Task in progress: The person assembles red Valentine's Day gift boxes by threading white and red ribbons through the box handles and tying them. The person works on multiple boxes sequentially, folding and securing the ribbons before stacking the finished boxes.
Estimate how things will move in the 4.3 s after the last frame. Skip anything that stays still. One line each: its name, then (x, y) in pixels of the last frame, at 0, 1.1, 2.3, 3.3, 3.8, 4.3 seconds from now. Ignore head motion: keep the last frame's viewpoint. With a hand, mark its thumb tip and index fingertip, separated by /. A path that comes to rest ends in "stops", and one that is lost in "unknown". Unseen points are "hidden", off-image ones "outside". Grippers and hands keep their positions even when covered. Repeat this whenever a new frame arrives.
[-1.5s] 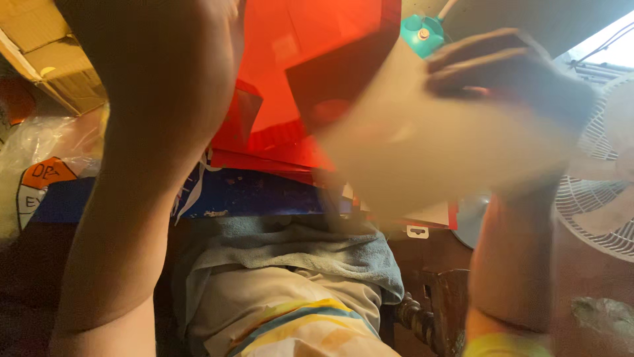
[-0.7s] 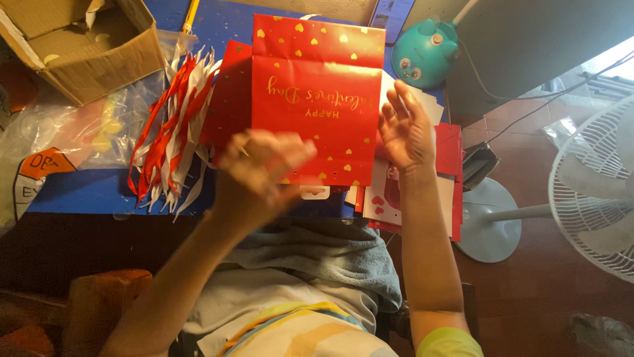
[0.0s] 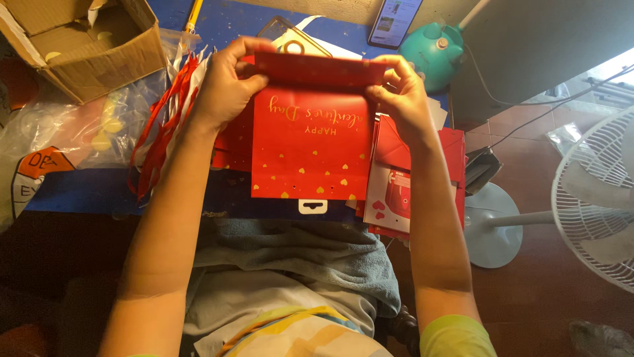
red Valentine's gift bag: (314, 124) (377, 149) (420, 168) stops
red Valentine's gift bag: (236, 129) (236, 129) (276, 115) (273, 134) stops
white ribbon: hidden hidden hidden (330, 147) (331, 156) (329, 163)
left hand: (275, 75)/(283, 39) (337, 154)/(335, 126) (344, 132)/(330, 122) (327, 153)/(318, 155) (330, 172)/(321, 172) (332, 147)/(330, 142)
right hand: (367, 84)/(370, 61) (431, 146)/(444, 120) (345, 163)/(346, 145) (333, 160)/(344, 135) (334, 160)/(340, 138) (337, 159)/(355, 131)

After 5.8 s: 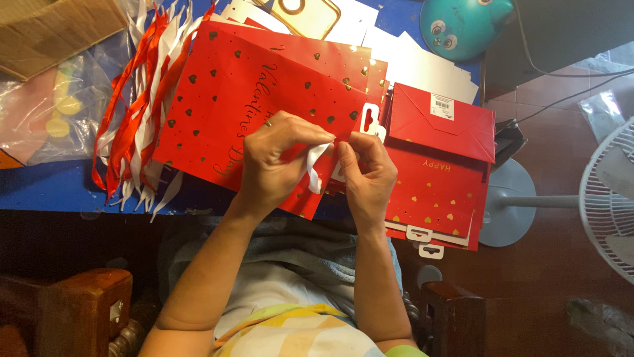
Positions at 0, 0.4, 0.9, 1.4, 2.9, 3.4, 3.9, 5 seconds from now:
white ribbon: (313, 164) (334, 150) (311, 148) (274, 125) (243, 150) (240, 147) (251, 149) (258, 149)
left hand: (325, 145)/(328, 135) (328, 139)/(328, 132) (322, 137)/(321, 133) (299, 112)/(302, 111) (306, 136)/(304, 131) (304, 134)/(302, 130) (314, 140)/(311, 132) (317, 139)/(311, 133)
right hand: (342, 145)/(344, 140) (342, 148)/(342, 139) (341, 145)/(340, 141) (355, 148)/(342, 130) (323, 140)/(328, 133) (332, 142)/(333, 134) (335, 142)/(337, 135) (346, 142)/(345, 138)

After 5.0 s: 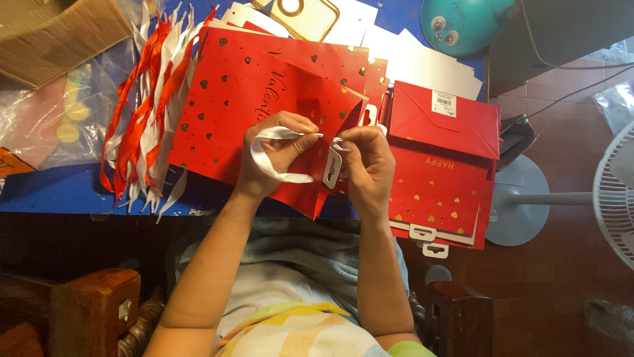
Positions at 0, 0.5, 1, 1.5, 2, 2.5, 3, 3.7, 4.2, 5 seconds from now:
red Valentine's gift bag: (266, 128) (265, 127) (263, 126) (262, 124) (265, 126) (263, 123) (266, 125) (265, 125) (266, 123) (281, 120)
white ribbon: (258, 151) (263, 152) (290, 163) (303, 164) (306, 160) (309, 155) (272, 161) (268, 166) (270, 168) (241, 129)
left hand: (315, 140)/(310, 133) (318, 137)/(314, 131) (316, 157)/(317, 101) (341, 166)/(328, 140) (337, 167)/(324, 123) (336, 138)/(332, 130) (316, 128)/(311, 127) (327, 137)/(324, 131) (324, 144)/(324, 138) (190, 84)/(186, 67)
right hand: (345, 141)/(344, 137) (336, 140)/(336, 136) (343, 137)/(341, 135) (341, 141)/(345, 137) (418, 154)/(399, 144) (358, 144)/(358, 135) (347, 142)/(359, 128) (338, 144)/(340, 131) (338, 145)/(341, 135) (341, 141)/(347, 130)

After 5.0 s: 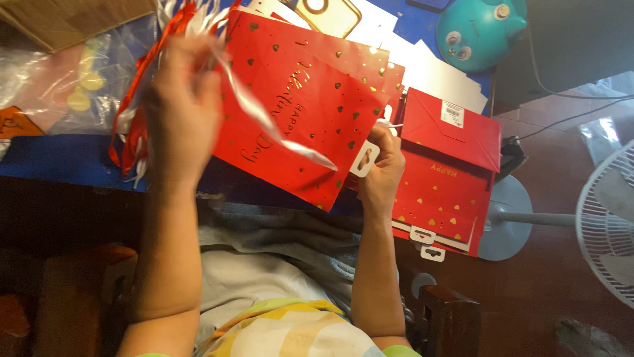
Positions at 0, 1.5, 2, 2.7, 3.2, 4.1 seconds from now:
red Valentine's gift bag: (295, 114) (280, 86) (272, 92) stops
white ribbon: (260, 117) (259, 92) (259, 100) (261, 106) (267, 115) (273, 130)
left hand: (216, 67)/(216, 50) (316, 154)/(314, 147) stops
right hand: (351, 140)/(357, 131) (323, 160)/(330, 149) (335, 166)/(336, 167) (329, 155)/(330, 154) stops

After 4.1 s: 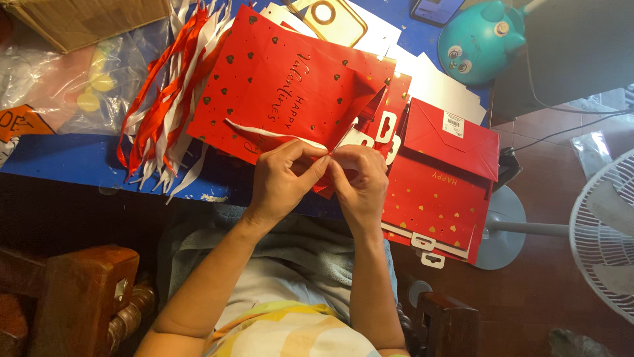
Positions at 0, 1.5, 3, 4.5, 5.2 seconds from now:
white ribbon: (282, 137) (313, 139) (327, 155) (327, 156) (331, 159)
left hand: (326, 159)/(325, 153) (328, 159)/(325, 154) (326, 158)/(326, 140) (322, 155)/(322, 149) (329, 157)/(324, 147)
right hand: (331, 162)/(336, 158) (338, 164)/(339, 162) (340, 172)/(342, 154) (341, 167)/(340, 158) (344, 168)/(342, 161)

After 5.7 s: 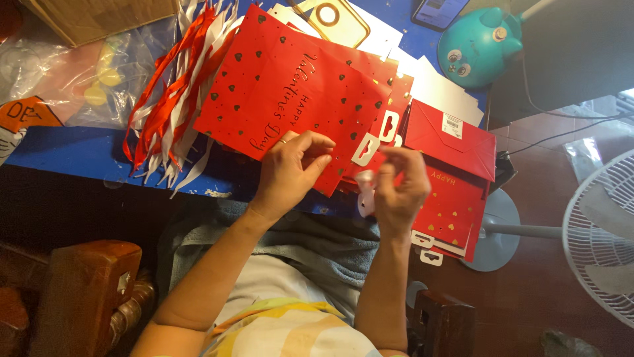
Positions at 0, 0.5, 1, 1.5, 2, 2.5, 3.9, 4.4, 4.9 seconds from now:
red Valentine's gift bag: (290, 100) (287, 100) (280, 107) (280, 107) (280, 107) (291, 107) (285, 153) stops
white ribbon: (366, 190) (394, 187) (323, 182) (167, 50) (175, 71) hidden hidden hidden hidden
white ribbon: hidden hidden hidden hidden hidden hidden (347, 164) (346, 167) (351, 177)
left hand: (329, 158)/(329, 146) (331, 206)/(345, 164) (302, 189)/(304, 156) (141, 127)/(135, 98) (225, 144)/(207, 109) (312, 186)/(325, 156) (348, 167)/(335, 170) (346, 171)/(335, 175) (345, 194)/(340, 192)
right hand: (387, 163)/(386, 153) (437, 160)/(440, 147) (384, 164)/(349, 110) outside (263, 87)/(269, 36) (360, 188)/(356, 148) (360, 176)/(369, 154) (353, 173)/(361, 153) (355, 167)/(374, 152)

